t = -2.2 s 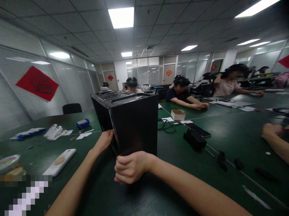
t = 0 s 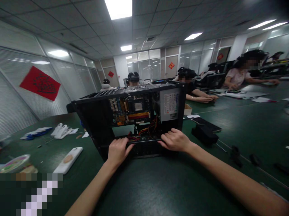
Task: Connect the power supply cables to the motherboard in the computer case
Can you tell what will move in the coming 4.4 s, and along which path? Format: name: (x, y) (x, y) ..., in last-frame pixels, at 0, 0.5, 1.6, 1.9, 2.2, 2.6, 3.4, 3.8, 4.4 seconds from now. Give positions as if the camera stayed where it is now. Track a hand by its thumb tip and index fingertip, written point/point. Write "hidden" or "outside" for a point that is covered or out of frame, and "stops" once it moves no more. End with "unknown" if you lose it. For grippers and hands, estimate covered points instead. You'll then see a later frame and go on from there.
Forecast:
multicolored power cable bundle with connector: (137, 135) (137, 135) (138, 137) (135, 135) (132, 138) (133, 138) (140, 127) (139, 129) (139, 130)
left hand: (132, 144)/(128, 144) (136, 146)/(129, 146) (136, 142)/(130, 130) (131, 139)/(129, 130) (134, 141)/(129, 131) (134, 141)/(131, 129) (140, 130)/(142, 117) (141, 134)/(143, 124) (140, 134)/(142, 124)
right hand: (160, 140)/(166, 140) (160, 141)/(168, 141) (136, 131)/(140, 137) (137, 128)/(140, 133) (133, 138)/(137, 142) (134, 136)/(135, 141) (138, 125)/(140, 133) (137, 129)/(139, 135) (138, 135)/(138, 136)

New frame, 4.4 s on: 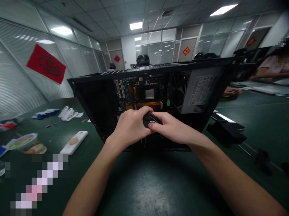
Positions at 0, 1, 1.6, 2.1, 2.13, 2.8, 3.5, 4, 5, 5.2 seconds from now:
multicolored power cable bundle with connector: (150, 120) (155, 118) (156, 116) (159, 108) (159, 107) (149, 116) (149, 122) stops
left hand: (150, 125)/(153, 114) (158, 131)/(160, 107) (158, 127)/(159, 105) (149, 112)/(152, 106) (148, 112)/(152, 106) (143, 110)/(145, 106) (144, 118)/(147, 115) (143, 119)/(147, 116) (143, 116)/(144, 114) (142, 116)/(144, 115)
right hand: (149, 126)/(148, 127) (156, 126)/(154, 127) (158, 115)/(156, 123) (154, 103)/(151, 109) (154, 104)/(150, 108) (156, 112)/(148, 99) (156, 119)/(156, 118) (155, 120)/(155, 120) stops

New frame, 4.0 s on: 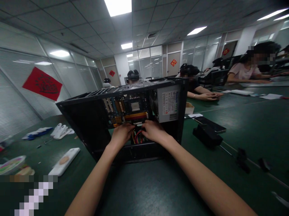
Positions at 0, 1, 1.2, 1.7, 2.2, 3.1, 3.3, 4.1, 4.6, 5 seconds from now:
left hand: (132, 131)/(136, 127) (132, 127)/(134, 126) (131, 128)/(133, 126) (133, 127)/(133, 126) (134, 131)/(133, 133) (134, 131)/(134, 133) (135, 131)/(134, 133) (135, 131)/(135, 133) (135, 127)/(133, 131) (136, 125)/(133, 133)
right hand: (143, 131)/(143, 130) (142, 130)/(144, 130) (142, 131)/(144, 130) (143, 132)/(142, 131) (143, 129)/(142, 129) (143, 126)/(141, 126) (143, 126)/(142, 126) stops

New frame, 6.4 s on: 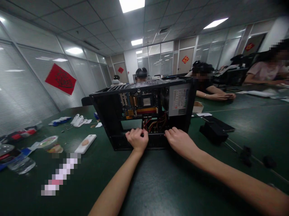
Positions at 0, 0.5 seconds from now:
left hand: (143, 130)/(143, 136) (134, 128)/(138, 132)
right hand: (169, 136)/(167, 136) (153, 146)/(158, 143)

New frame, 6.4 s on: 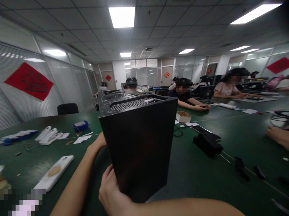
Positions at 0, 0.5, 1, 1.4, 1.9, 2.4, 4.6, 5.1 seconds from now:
black computer case: hidden (141, 132) (140, 128) (140, 125) (141, 127) (144, 127) (142, 124) (142, 124)

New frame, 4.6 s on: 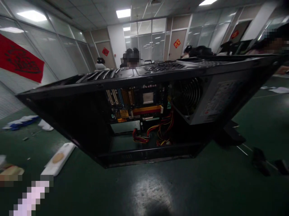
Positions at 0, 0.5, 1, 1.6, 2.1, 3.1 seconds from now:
multicolored power cable bundle with connector: (145, 136) (145, 136) (145, 136) (136, 134) (136, 122) (157, 129)

